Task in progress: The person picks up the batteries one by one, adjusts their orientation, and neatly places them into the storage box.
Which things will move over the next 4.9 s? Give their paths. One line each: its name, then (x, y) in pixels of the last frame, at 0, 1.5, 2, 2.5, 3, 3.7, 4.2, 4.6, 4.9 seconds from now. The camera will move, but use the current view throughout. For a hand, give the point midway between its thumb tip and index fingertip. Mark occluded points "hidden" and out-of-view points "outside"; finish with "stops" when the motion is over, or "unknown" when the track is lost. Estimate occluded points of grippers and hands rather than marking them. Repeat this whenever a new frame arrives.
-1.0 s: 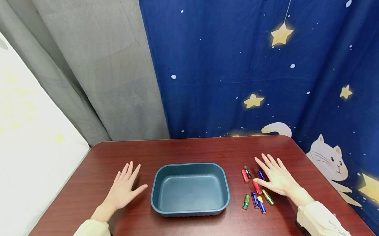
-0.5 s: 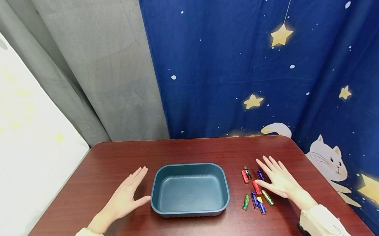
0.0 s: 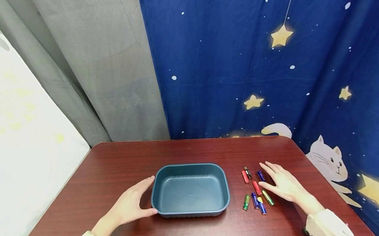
green battery: (268, 197) (268, 197) (268, 198) (265, 188) (244, 174) (210, 173) (190, 174) (177, 178) (172, 181)
right hand: (257, 174) (265, 199) (266, 200) (262, 191) (240, 177) (206, 175) (186, 176) (173, 180) (168, 183)

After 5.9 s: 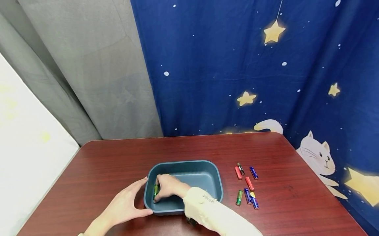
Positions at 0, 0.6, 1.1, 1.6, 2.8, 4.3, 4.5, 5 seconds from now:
right hand: (152, 195) (151, 193) (152, 185) (165, 182) (243, 169) (249, 175) (249, 176) (244, 172)

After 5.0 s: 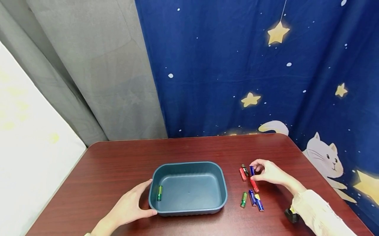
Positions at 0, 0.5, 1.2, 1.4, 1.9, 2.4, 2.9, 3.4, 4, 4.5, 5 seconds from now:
dark blue battery: (252, 171) (235, 168) (196, 172) (188, 175) (173, 183) (167, 189) (163, 191) stops
right hand: (248, 174) (230, 171) (192, 174) (183, 177) (168, 186) (162, 192) (158, 194) (160, 188) (177, 181) (197, 178) (226, 177)

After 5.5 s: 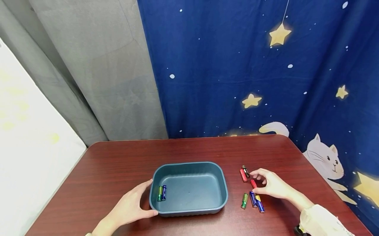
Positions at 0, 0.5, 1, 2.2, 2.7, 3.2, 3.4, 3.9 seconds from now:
red battery: (254, 185) (254, 185) (255, 185) (255, 178) (252, 171) (246, 168) (242, 167) (231, 165)
right hand: (249, 184) (252, 187) (251, 188) (251, 181) (249, 174) (242, 170) (239, 170) (227, 167)

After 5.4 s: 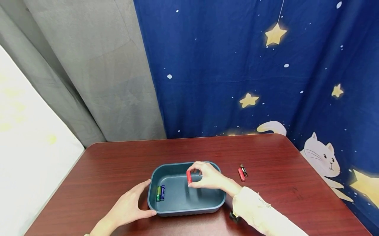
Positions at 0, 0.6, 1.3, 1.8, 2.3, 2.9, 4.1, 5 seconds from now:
red battery: (189, 178) (181, 181) (173, 187) (169, 191) stops
right hand: (184, 180) (176, 184) (168, 189) (164, 194) (162, 197) (161, 193) (189, 179) (227, 173)

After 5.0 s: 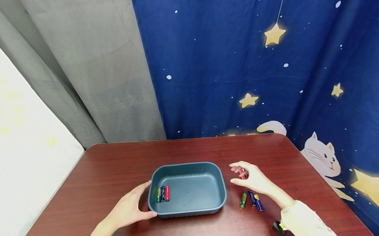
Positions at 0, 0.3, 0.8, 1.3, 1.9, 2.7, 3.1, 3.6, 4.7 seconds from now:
blue and yellow battery: (258, 203) (258, 203) (258, 203) (258, 203) (258, 203) (258, 200) (255, 192) (251, 186) (228, 176)
right hand: (227, 174) (238, 176) (251, 184) (254, 197) (255, 204) (255, 203) (252, 195) (247, 188) (224, 179)

